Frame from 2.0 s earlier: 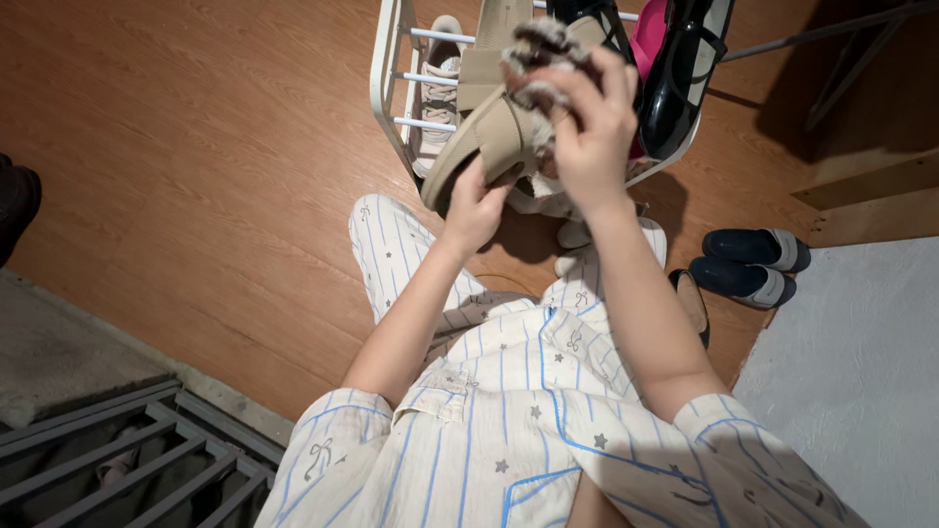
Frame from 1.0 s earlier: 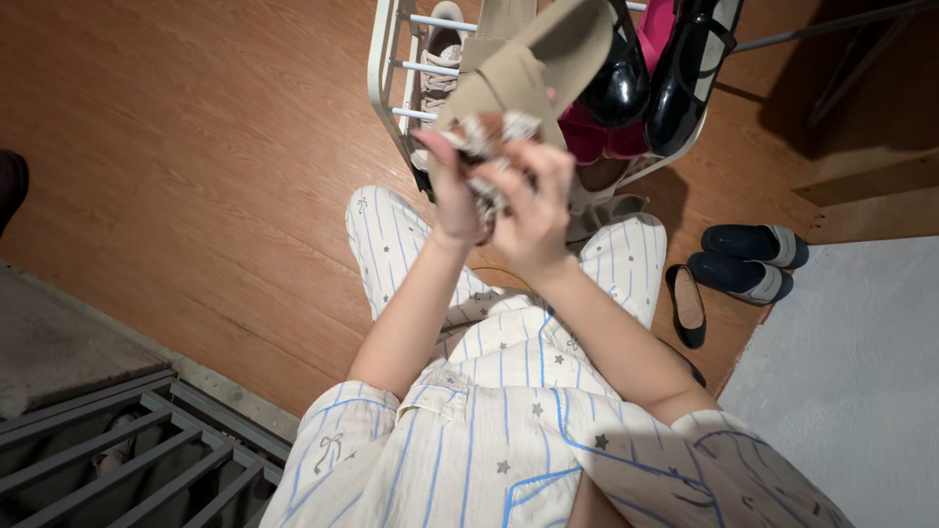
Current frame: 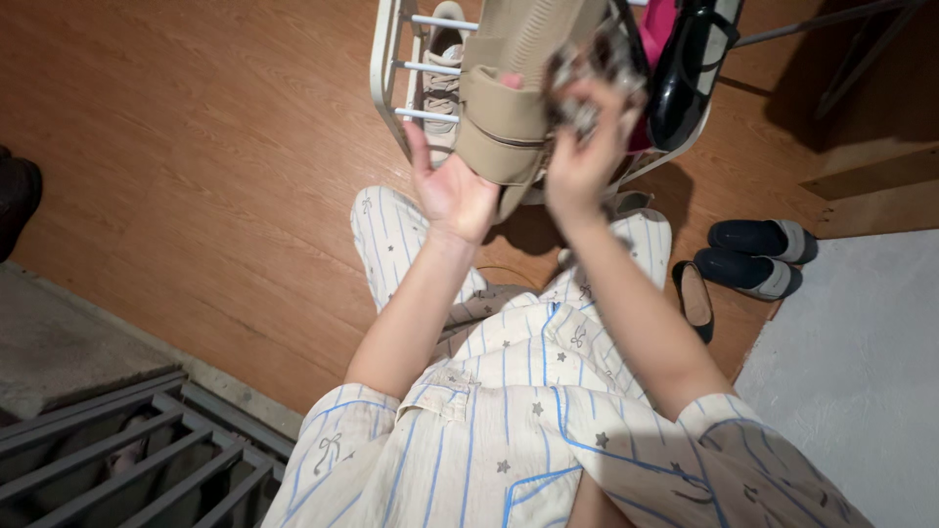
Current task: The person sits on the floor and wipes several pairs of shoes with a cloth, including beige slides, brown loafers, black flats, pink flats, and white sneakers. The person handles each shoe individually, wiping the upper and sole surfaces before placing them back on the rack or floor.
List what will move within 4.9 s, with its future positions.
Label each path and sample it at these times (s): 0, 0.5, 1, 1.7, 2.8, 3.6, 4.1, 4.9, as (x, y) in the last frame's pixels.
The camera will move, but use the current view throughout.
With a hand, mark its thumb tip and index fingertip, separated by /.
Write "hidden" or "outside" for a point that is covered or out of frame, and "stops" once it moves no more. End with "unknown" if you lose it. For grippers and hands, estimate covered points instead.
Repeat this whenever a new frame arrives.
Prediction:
beige slide sandal: (516, 97) (528, 108) (517, 122) (505, 130) (503, 146) (497, 130) (475, 127) (526, 100)
brown and white cloth: (590, 82) (622, 65) (686, 61) (557, 99) (575, 85) (570, 84) (544, 107) (602, 118)
left hand: (397, 121)/(490, 86) (408, 112)/(500, 90) (417, 133)/(470, 131) (444, 124)/(471, 111) (504, 163)/(509, 154) (524, 161)/(526, 142) (499, 179)/(502, 177) (485, 131)/(494, 114)
right hand: (568, 124)/(573, 97) (613, 88)/(613, 62) (723, 21)/outside (587, 105)/(567, 93) (604, 135)/(571, 101) (572, 134)/(559, 101) (526, 140)/(545, 88) (585, 102)/(607, 86)

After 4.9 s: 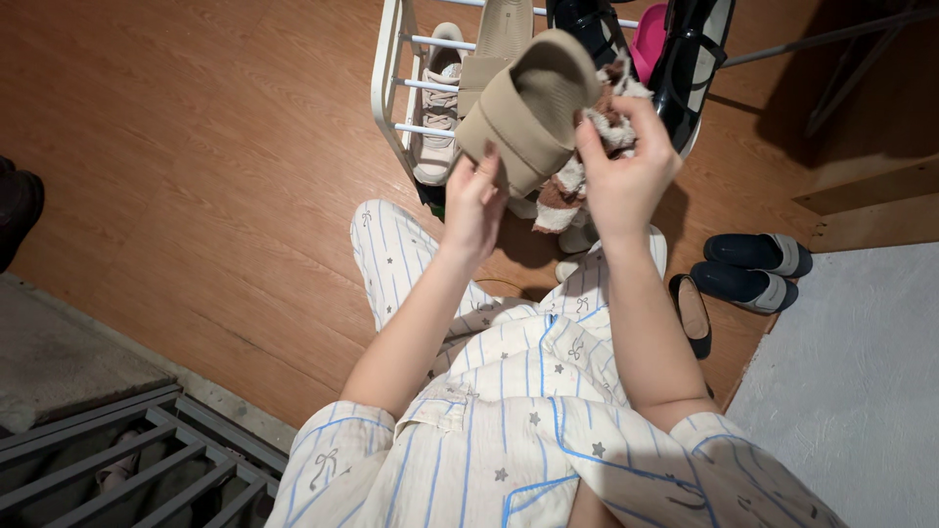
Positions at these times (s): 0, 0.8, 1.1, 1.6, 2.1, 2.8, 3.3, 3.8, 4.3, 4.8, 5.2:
beige slide sandal: (525, 117) (515, 166) (479, 179) (461, 174) (460, 178) (462, 179) (456, 172) (483, 164) (563, 119) (521, 142) (581, 134)
brown and white cloth: (599, 135) (605, 102) (538, 130) (571, 140) (557, 148) (566, 134) (552, 197) (522, 174) (538, 142) (556, 234) (585, 219)
left hand: (486, 147)/(494, 130) (485, 133)/(536, 144) (554, 221)/(566, 205) (533, 207)/(540, 184) (529, 221)/(538, 192) (492, 152)/(518, 168) (443, 141)/(480, 133) (439, 120)/(553, 111) (474, 133)/(551, 130) (490, 132)/(538, 141) (516, 161)/(531, 163)
right hand: (582, 120)/(603, 105) (620, 134)/(617, 96) (581, 161)/(552, 136) (601, 159)/(575, 132) (590, 163)/(564, 138) (574, 168)/(579, 132) (560, 201)/(553, 170) (544, 218)/(534, 178) (567, 179)/(554, 135) (550, 217)/(558, 150) (603, 182)/(599, 168)

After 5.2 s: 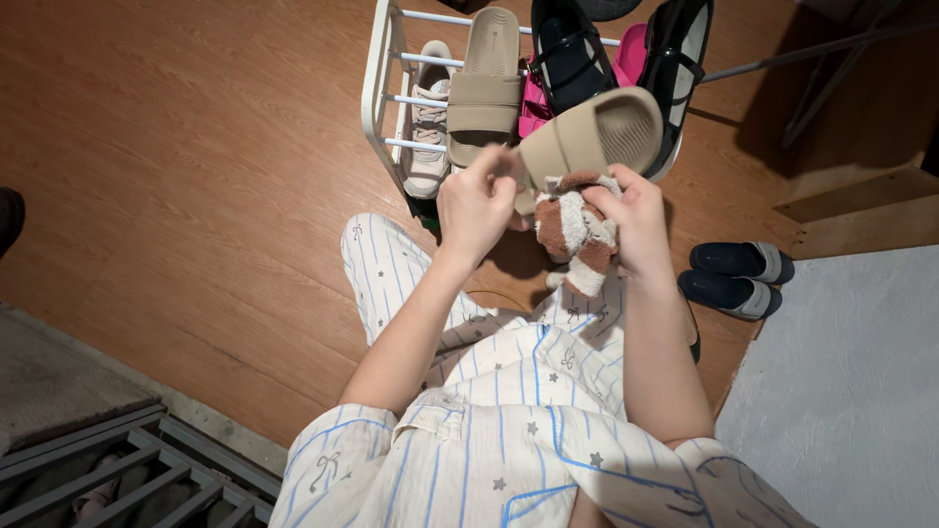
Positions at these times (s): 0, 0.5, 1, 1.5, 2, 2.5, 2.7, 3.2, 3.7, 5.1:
beige slide sandal: (565, 147) (575, 143) (556, 141) (546, 132) (504, 137) (494, 173) (459, 162) (445, 172) (446, 169) (463, 148)
brown and white cloth: (572, 229) (587, 226) (571, 228) (525, 147) (521, 190) (574, 140) (581, 151) (508, 157) (520, 152) (551, 150)
left hand: (503, 173)/(517, 175) (515, 202)/(517, 193) (525, 188)/(539, 151) (473, 149)/(534, 140) (435, 142)/(508, 120) (491, 186)/(512, 159) (505, 190)/(494, 156) (505, 193)/(478, 160) (514, 194)/(482, 162) (459, 162)/(472, 138)
right hand: (588, 192)/(584, 178) (609, 184)/(601, 173) (590, 188)/(578, 176) (521, 189)/(522, 153) (535, 219)/(529, 192) (599, 159)/(603, 131) (614, 146)/(617, 127) (608, 176)/(605, 172) (562, 188)/(574, 135) (556, 169)/(568, 134)

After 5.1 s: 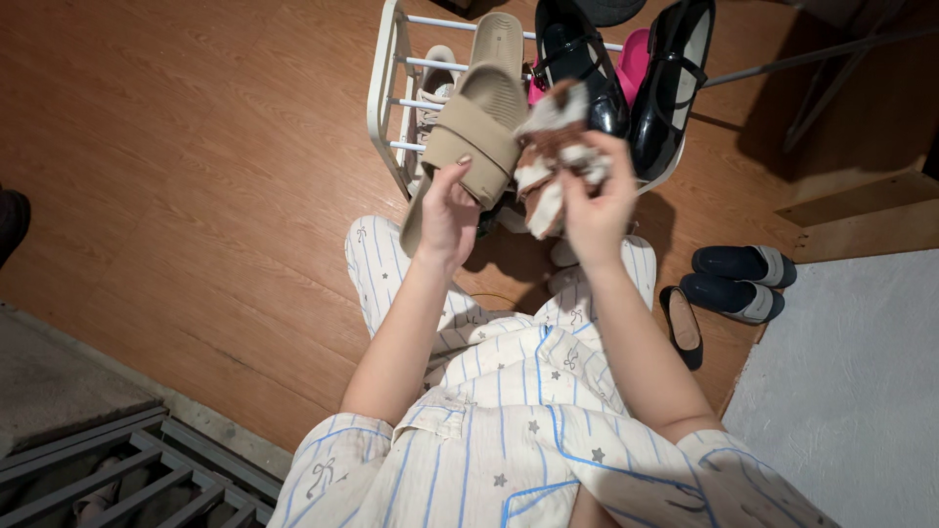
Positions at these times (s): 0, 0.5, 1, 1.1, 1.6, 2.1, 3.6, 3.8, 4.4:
beige slide sandal: (467, 150) (487, 152) (475, 142) (474, 151) (467, 147) (512, 189) (515, 187) (539, 161) (536, 170)
brown and white cloth: (555, 153) (525, 137) (511, 166) (513, 154) (521, 183) (582, 128) (532, 205) (548, 191) (585, 168)
left hand: (463, 164)/(475, 140) (468, 186)/(508, 151) (453, 180)/(516, 148) (472, 189)/(515, 153) (416, 142)/(466, 101) (509, 191)/(516, 170) (485, 240)/(515, 214) (504, 220)/(509, 177) (486, 163)/(511, 158)
right hand: (559, 172)/(571, 137) (541, 182)/(519, 138) (520, 211)/(492, 178) (531, 195)/(506, 155) (530, 219)/(518, 189) (586, 157)/(590, 126) (510, 262)/(526, 218) (516, 233)/(545, 203) (581, 167)/(595, 160)

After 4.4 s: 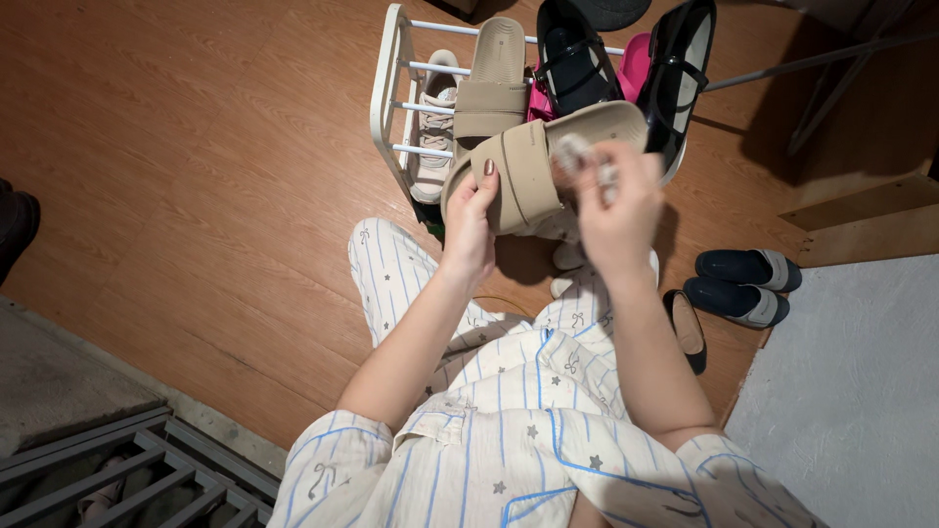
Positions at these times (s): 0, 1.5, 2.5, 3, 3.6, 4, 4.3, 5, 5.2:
beige slide sandal: (536, 170) (495, 154) (478, 170) (476, 171) (502, 142) (453, 130) (485, 135) (490, 149) (492, 155)
brown and white cloth: (584, 167) (560, 149) (550, 102) (570, 118) (551, 190) (521, 189) (487, 175) (494, 165) (545, 119)
left hand: (486, 163)/(511, 158) (429, 161)/(448, 145) (490, 210)/(484, 181) (490, 224)/(481, 197) (486, 200)/(483, 179) (413, 183)/(444, 139) (422, 189)/(485, 153) (437, 192)/(489, 151) (419, 194)/(480, 147)
right hand: (580, 167)/(595, 159) (554, 202)/(530, 185) (532, 126)/(535, 109) (589, 98)/(579, 85) (562, 161)/(544, 157) (538, 176)/(538, 161) (478, 221)/(471, 193) (507, 202)/(495, 169) (537, 166)/(544, 130)

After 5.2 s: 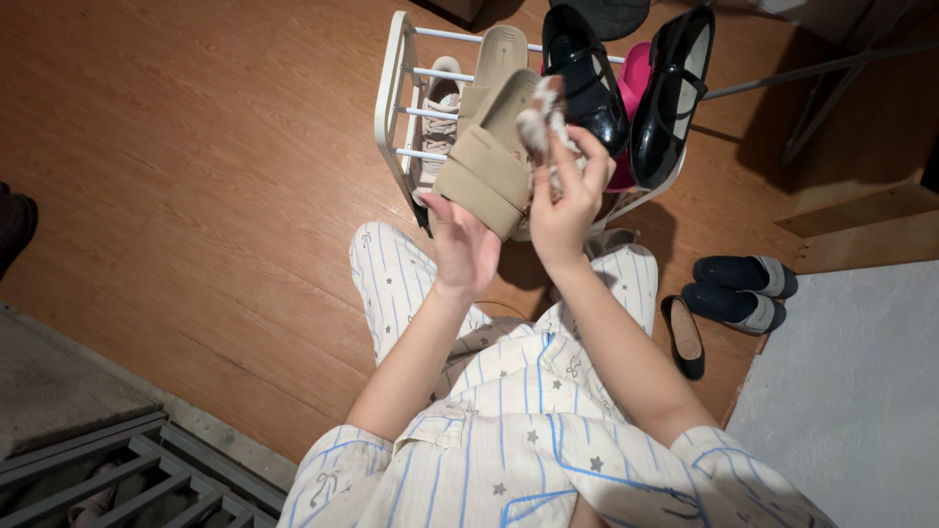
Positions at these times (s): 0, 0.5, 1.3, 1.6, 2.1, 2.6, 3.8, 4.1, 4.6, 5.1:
beige slide sandal: (493, 158) (494, 134) (498, 175) (491, 178) (484, 168) (495, 167) (488, 174) (479, 185) (480, 198) (468, 181)
brown and white cloth: (546, 123) (517, 189) (542, 163) (573, 142) (537, 171) (563, 139) (607, 134) (528, 155) (519, 179) (577, 163)
left hand: (421, 196)/(481, 151) (381, 167)/(470, 127) (458, 172)/(480, 159) (443, 174)/(461, 156) (439, 167)/(454, 146) (447, 171)/(463, 148) (459, 184)/(459, 156) (520, 220)/(502, 170) (522, 241)/(513, 210) (485, 212)/(470, 174)
right hand: (537, 169)/(544, 134) (516, 220)/(518, 193) (543, 203)/(525, 189) (579, 175)/(564, 159) (541, 210)/(518, 187) (561, 171)/(554, 148) (604, 135)/(609, 114) (523, 190)/(528, 149) (526, 192)/(510, 158) (578, 161)/(585, 137)

